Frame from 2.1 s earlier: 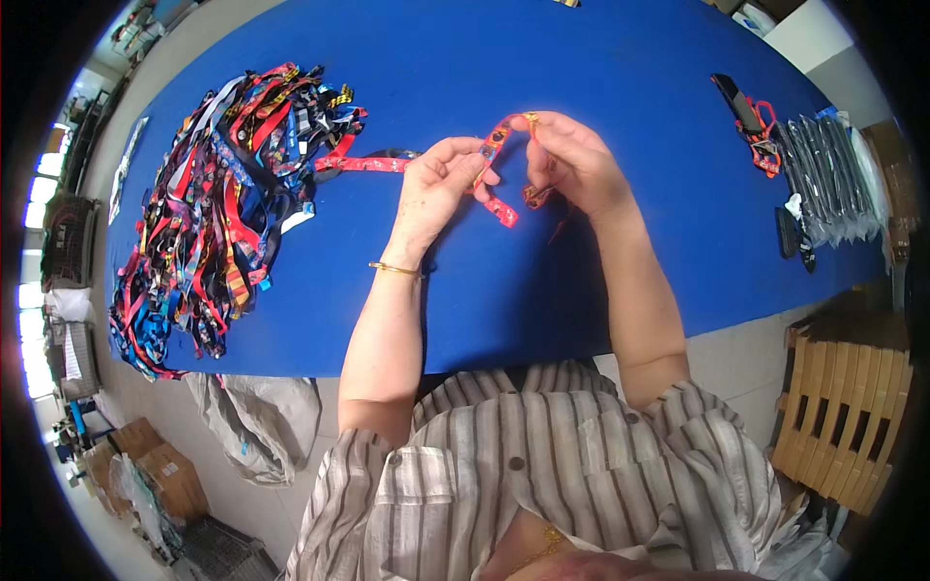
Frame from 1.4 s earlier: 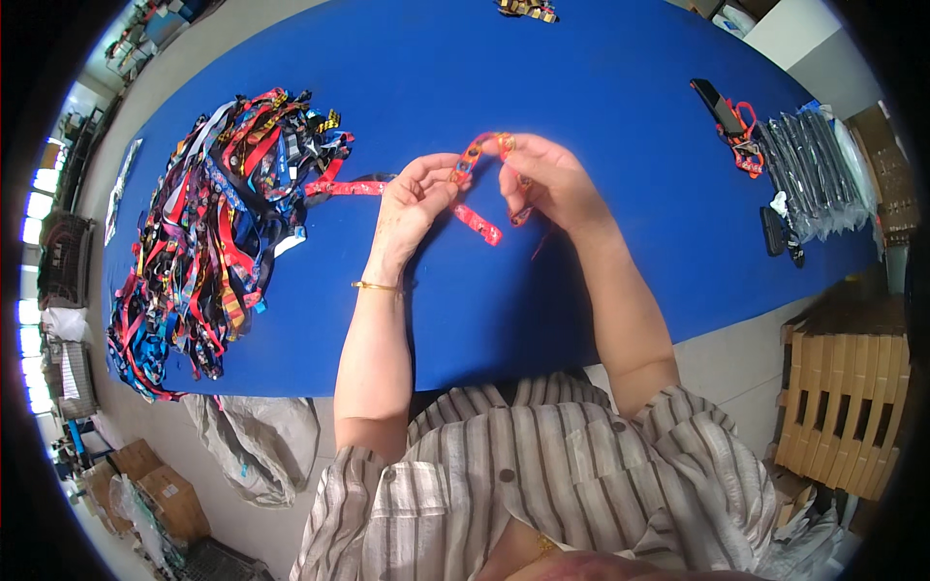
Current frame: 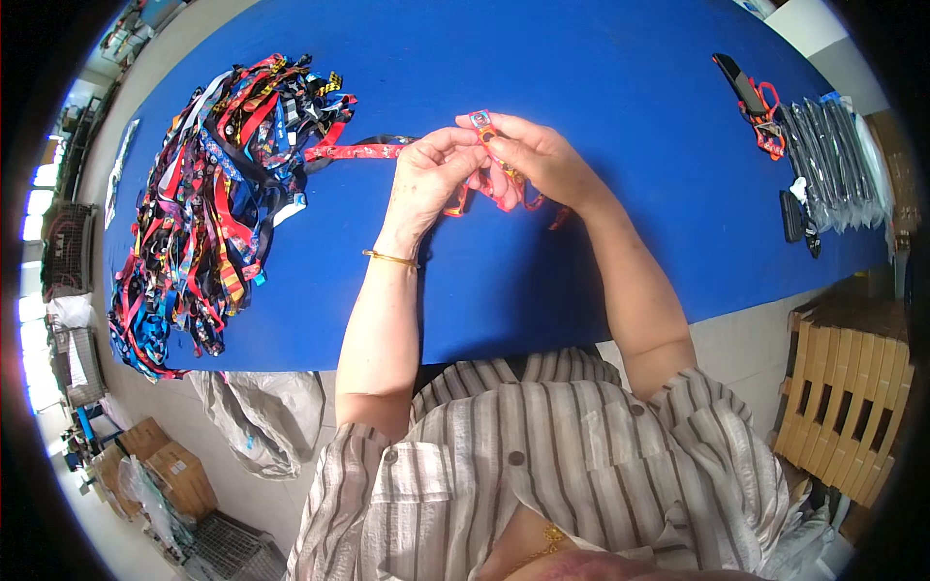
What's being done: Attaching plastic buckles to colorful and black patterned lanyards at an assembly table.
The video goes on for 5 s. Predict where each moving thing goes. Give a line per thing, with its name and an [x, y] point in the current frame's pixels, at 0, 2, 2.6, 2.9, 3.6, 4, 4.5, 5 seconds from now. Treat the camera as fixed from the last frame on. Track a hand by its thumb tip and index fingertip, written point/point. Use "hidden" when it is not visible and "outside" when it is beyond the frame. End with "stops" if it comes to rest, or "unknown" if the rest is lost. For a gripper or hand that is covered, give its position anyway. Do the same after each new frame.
red and yellow patterned ribbon: [490, 138] [453, 135] [443, 142] [449, 134] [469, 140] stops
left hand: [481, 150]/[485, 140] [434, 117]/[447, 127] [417, 118]/[426, 125] [432, 122]/[443, 120] [466, 143]/[477, 149] [467, 148]/[476, 152] stops
right hand: [495, 137]/[465, 124] [487, 149]/[483, 149] [498, 136]/[483, 125] [497, 131]/[490, 128] [486, 136]/[481, 135] [481, 132]/[471, 129] stops

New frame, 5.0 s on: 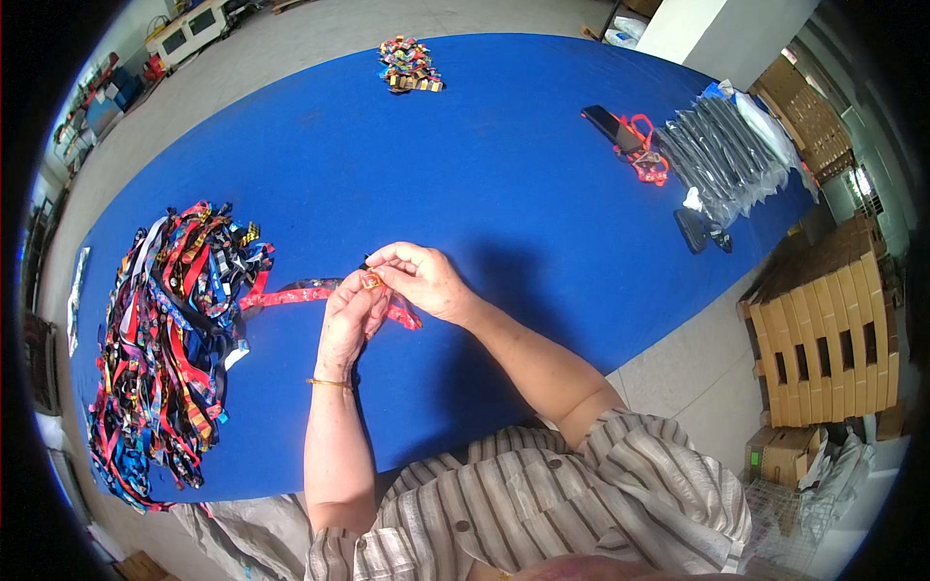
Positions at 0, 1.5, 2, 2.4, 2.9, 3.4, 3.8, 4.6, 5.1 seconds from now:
red and yellow patterned ribbon: [371, 280] [373, 277] [366, 261] [364, 273] stops
left hand: [374, 282]/[380, 290] [352, 264]/[361, 266] [328, 263]/[341, 255] [325, 265]/[341, 260] [329, 261]/[349, 261] [341, 266]/[354, 265] stops
right hand: [379, 270]/[371, 263] [394, 249]/[395, 249] [403, 234]/[402, 233] [400, 239]/[398, 243] [393, 249]/[391, 255] [383, 262]/[384, 267] [383, 270]/[377, 270] [382, 281]/[380, 283] [387, 288]/[385, 284]

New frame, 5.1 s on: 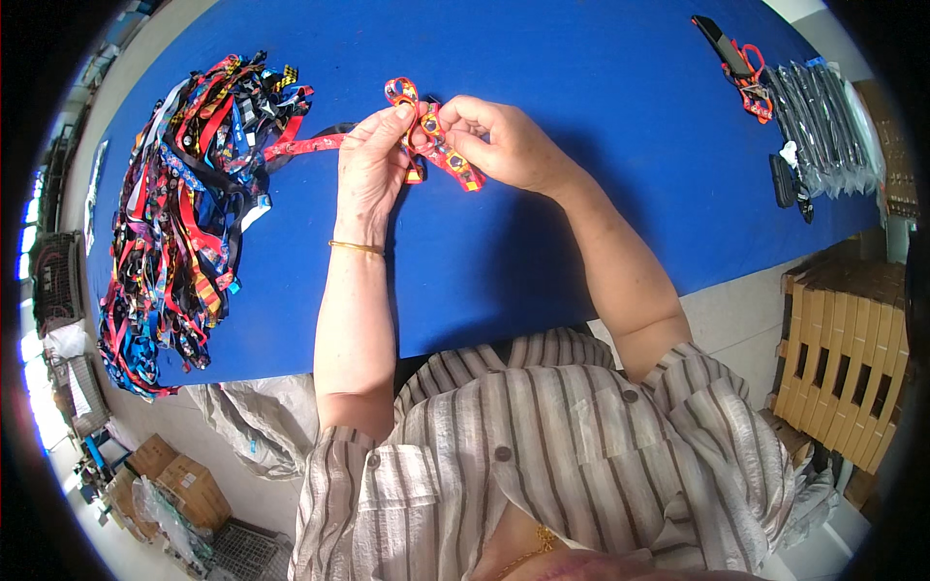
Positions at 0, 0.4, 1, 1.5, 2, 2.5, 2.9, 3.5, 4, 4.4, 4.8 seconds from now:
red and yellow patterned ribbon: [423, 125] [426, 126] [427, 129] [426, 127] [430, 130] [433, 128] [444, 129] [455, 145] [436, 134] stops
left hand: [399, 106]/[420, 104] [405, 108]/[425, 105] [383, 103]/[408, 102] [388, 103]/[412, 103] [393, 106]/[414, 104] [417, 115]/[423, 114] [435, 125]/[439, 116] [458, 131]/[453, 129] [428, 118]/[434, 124] [427, 123]/[424, 124] [437, 137]/[421, 136]
right hand: [450, 139]/[448, 134] [443, 133]/[446, 141] [451, 109]/[453, 122] [455, 100]/[456, 113] [454, 108]/[457, 117] [444, 136]/[456, 132] [456, 132]/[470, 129] [453, 115]/[473, 140] [457, 125]/[457, 119] stops

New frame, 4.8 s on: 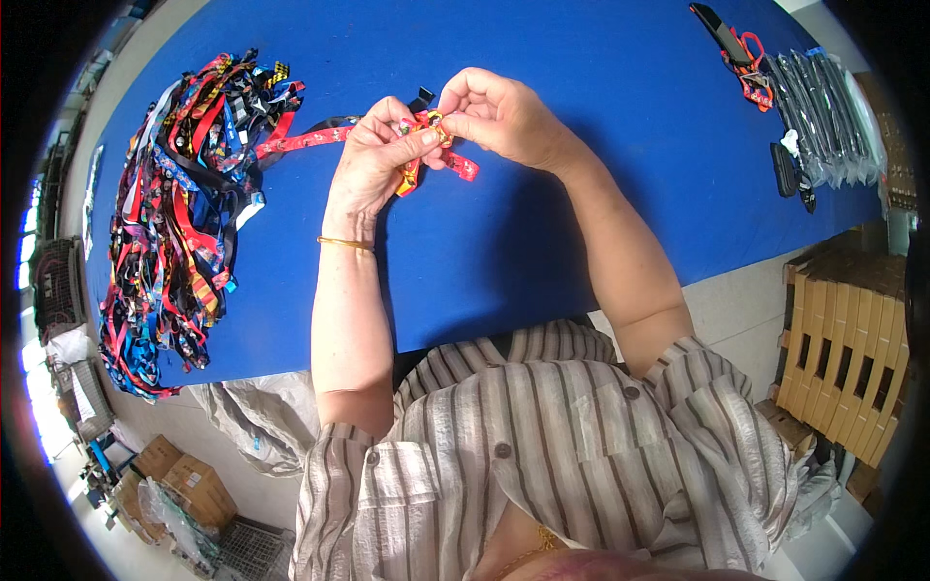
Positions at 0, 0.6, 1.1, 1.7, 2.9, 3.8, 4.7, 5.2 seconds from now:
red and yellow patterned ribbon: [427, 131] [434, 113] [456, 126] [452, 112] [442, 110] [434, 116] stops
left hand: [429, 128]/[413, 128] [440, 118]/[420, 127] [440, 121]/[432, 126] [443, 120]/[434, 124] [417, 115]/[438, 104] [426, 109]/[423, 93] [435, 112]/[428, 93] [415, 102]/[430, 102]
right hand: [447, 119]/[446, 113] [448, 117]/[452, 108] [451, 93]/[447, 116] [452, 89]/[454, 94] [453, 83]/[461, 86] [454, 96]/[447, 93] [462, 93]/[457, 85] [449, 95]/[449, 96]

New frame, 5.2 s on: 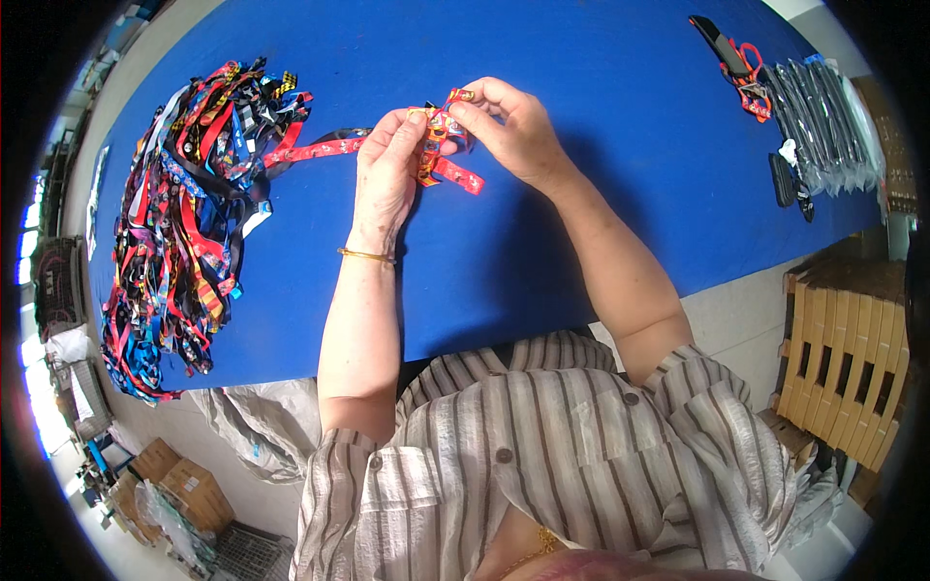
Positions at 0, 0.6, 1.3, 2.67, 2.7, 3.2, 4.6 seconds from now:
left hand: [421, 115]/[436, 115] [408, 110]/[417, 113] [419, 115]/[425, 117] [422, 115]/[430, 120] [424, 115]/[430, 122] [436, 119]/[429, 129] [412, 115]/[419, 121]

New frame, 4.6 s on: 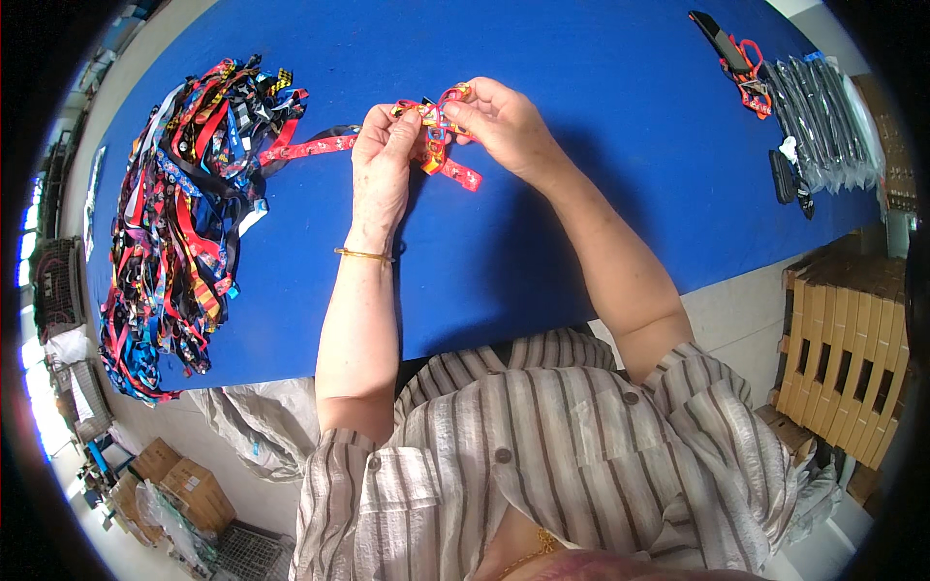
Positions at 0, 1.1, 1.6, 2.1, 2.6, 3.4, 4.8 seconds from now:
red and yellow patterned ribbon: [434, 119] [441, 98] [425, 109] [456, 128] [456, 119] [443, 115] [452, 125]
left hand: [408, 112]/[415, 118] [432, 115]/[433, 107] [420, 114]/[426, 111] [442, 129]/[448, 135] [440, 128]/[446, 130] [422, 122]/[429, 125] [415, 114]/[430, 119]
right hand: [446, 108]/[446, 112] [447, 106]/[458, 108] [443, 111]/[440, 105] [451, 107]/[450, 114] [463, 97]/[459, 95] [475, 96]/[454, 83] [474, 97]/[452, 86]

